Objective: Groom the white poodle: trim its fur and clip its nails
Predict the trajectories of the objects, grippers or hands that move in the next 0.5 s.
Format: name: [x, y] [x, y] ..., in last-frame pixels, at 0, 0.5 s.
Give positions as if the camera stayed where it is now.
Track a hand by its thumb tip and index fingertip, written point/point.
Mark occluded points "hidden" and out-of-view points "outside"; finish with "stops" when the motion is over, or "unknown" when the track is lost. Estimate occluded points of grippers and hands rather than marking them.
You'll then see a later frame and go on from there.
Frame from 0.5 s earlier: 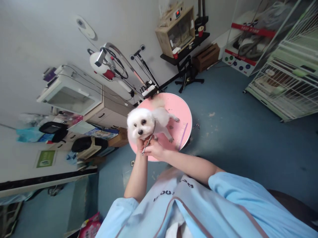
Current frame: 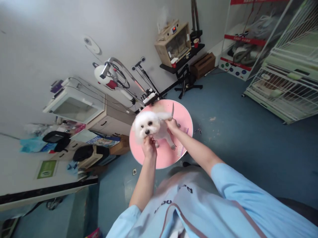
grooming scissors: [156, 144] [161, 139]
left hand: [150, 134]/[149, 135] [141, 125]/[140, 128]

